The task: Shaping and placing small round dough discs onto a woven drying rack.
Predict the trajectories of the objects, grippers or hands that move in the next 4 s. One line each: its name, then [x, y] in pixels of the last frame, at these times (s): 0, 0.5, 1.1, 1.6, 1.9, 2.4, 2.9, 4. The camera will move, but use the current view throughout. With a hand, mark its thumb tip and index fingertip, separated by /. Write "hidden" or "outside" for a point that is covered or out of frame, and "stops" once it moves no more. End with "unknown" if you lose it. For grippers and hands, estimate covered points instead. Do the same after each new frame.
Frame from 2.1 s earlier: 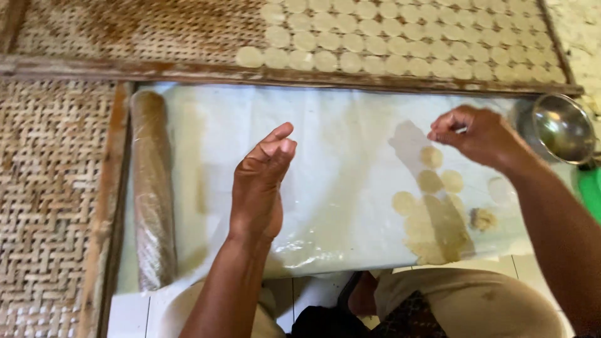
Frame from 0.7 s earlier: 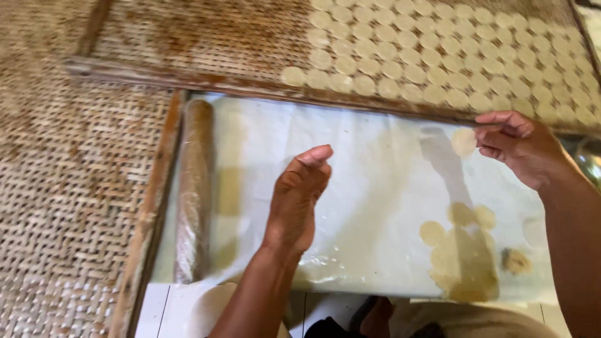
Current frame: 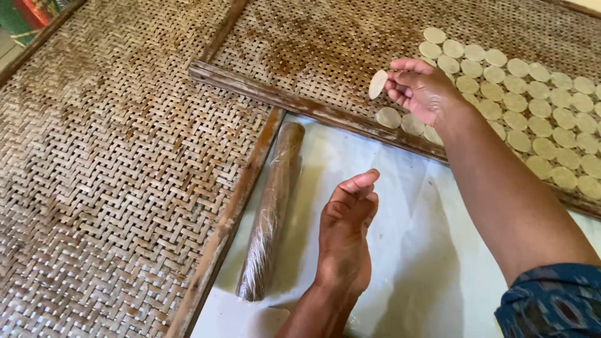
round dough disc: [377, 84] [387, 93] [388, 86] [385, 91] [390, 93] [392, 93] [393, 93] [381, 91]
left hand: [372, 198]/[369, 180] [372, 198]/[371, 180] [373, 199]/[373, 180] [374, 199]/[372, 180] [374, 200]/[372, 181] [374, 201]/[374, 181] [375, 202]/[374, 181] [394, 199]/[394, 181]
right hand: [396, 75]/[394, 65] [406, 88]/[405, 80] [403, 77]/[399, 69] [404, 85]/[402, 77] [408, 89]/[406, 83] [416, 92]/[407, 86] [413, 92]/[406, 89] [577, 300]/[578, 285]

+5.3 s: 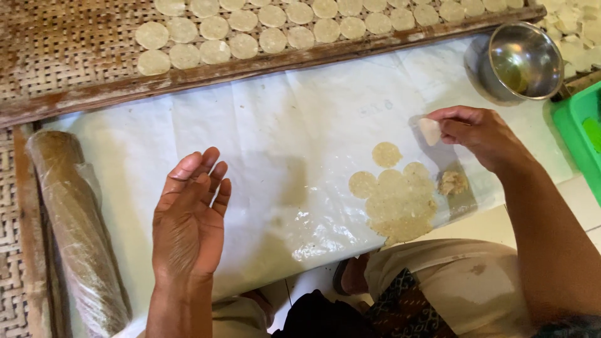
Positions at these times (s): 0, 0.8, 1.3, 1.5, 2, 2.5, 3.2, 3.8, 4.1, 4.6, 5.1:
round dough disc: [429, 131] [242, 55] [88, 11] [108, 11] [134, 18] [139, 19] [141, 24] stops
left hand: [202, 179]/[196, 160] [168, 189]/[164, 174] [189, 187]/[179, 170] [189, 188]/[179, 170] [193, 188]/[184, 171] [195, 190]/[184, 172] [201, 192]/[187, 173] [202, 186]/[186, 165] [219, 192]/[204, 170] [215, 182]/[207, 167] [220, 185]/[212, 168]
right hand: [442, 126]/[431, 121] [267, 29]/[269, 33] outside outside [166, 11]/[165, 4] [171, 11]/[168, 11] outside/[164, 3] [193, 13]/[180, 11] [336, 102]/[331, 93] [388, 161]/[389, 156] [380, 168]/[380, 158]

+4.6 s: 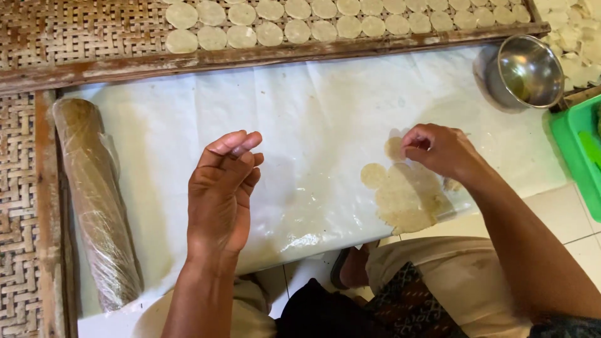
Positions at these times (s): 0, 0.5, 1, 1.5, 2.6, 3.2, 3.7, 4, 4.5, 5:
round dough disc: [396, 148] [396, 148] [396, 148] [396, 148] [393, 147] [400, 130] [281, 26] outside outside outside
left hand: [246, 153]/[239, 137] [251, 156]/[243, 139] [262, 163]/[256, 144] [265, 165]/[261, 146] [268, 165]/[265, 145] [264, 170]/[258, 150] [234, 176]/[224, 151] [220, 176]/[214, 154] [219, 173]/[214, 166] [222, 174]/[214, 164]
right hand: [405, 152]/[405, 148] [397, 158]/[397, 149] [423, 134]/[414, 128] [418, 144]/[418, 138] [387, 159]/[397, 152] [416, 124]/[413, 121] [295, 8]/[292, 3] outside outside outside

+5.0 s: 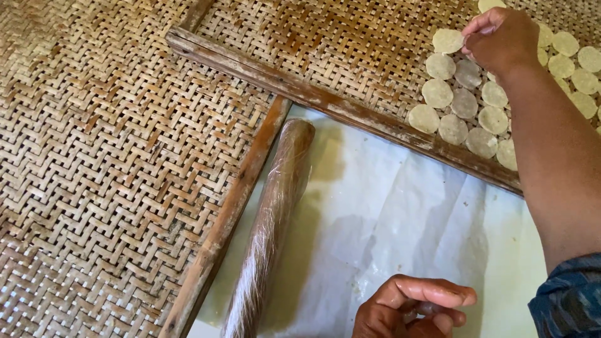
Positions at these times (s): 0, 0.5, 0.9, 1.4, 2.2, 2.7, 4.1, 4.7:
left hand: [443, 318]/[446, 306] [447, 323]/[446, 307] [451, 326]/[449, 308] [455, 323]/[450, 309] outside/[489, 318] outside/[501, 312] [472, 322]/[478, 294] [470, 333]/[480, 307]
right hand: [469, 38]/[467, 34] [468, 45]/[462, 46] [471, 48]/[469, 42] [479, 32]/[470, 33] outside outside outside outside

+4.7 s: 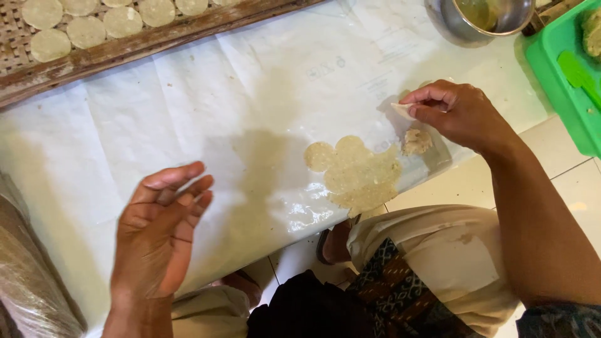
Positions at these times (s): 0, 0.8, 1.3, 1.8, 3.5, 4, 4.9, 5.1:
round dough disc: [405, 110] [273, 192] [247, 191] [240, 210] outside outside hidden hidden
left hand: [190, 197]/[180, 173] [248, 213]/[248, 189] [213, 219]/[209, 185] [172, 220]/[182, 170] unknown
right hand: [411, 112]/[407, 104] [304, 235]/[273, 228] [292, 234]/[247, 236] [231, 211]/[197, 182] outside outside outside [299, 59]/[288, 50]

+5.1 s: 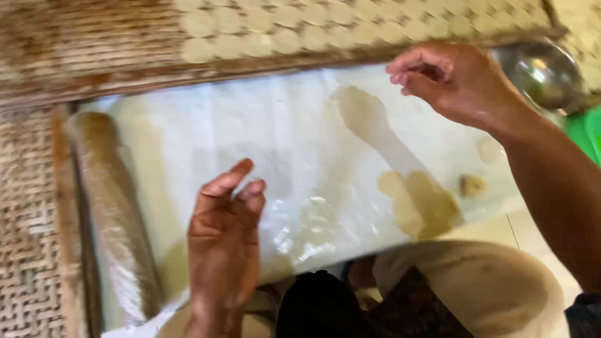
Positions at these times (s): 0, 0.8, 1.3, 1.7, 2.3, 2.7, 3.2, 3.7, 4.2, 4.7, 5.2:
round dough disc: [392, 184] [392, 184] [387, 182] [389, 186] [360, 210] [354, 197] [354, 199] [371, 216] [368, 218] [366, 220] [362, 216]
left hand: [255, 207]/[238, 178] [281, 193]/[269, 167] [290, 195]/[280, 171] [295, 196]/[288, 171] [344, 213]/[339, 196] [339, 206]/[330, 179] [335, 205]/[333, 180] [354, 214]/[363, 202] [355, 214]/[357, 196] [355, 215]/[355, 195] [353, 212]/[352, 191]
right hand: [405, 78]/[395, 70] [411, 172]/[399, 166] [399, 176]/[391, 172] [397, 184]/[392, 174] [381, 209]/[371, 200] [389, 224]/[375, 223] [391, 236]/[381, 236] [400, 201]/[382, 192] [392, 209]/[378, 198] [392, 215]/[383, 205] [432, 189]/[420, 187]

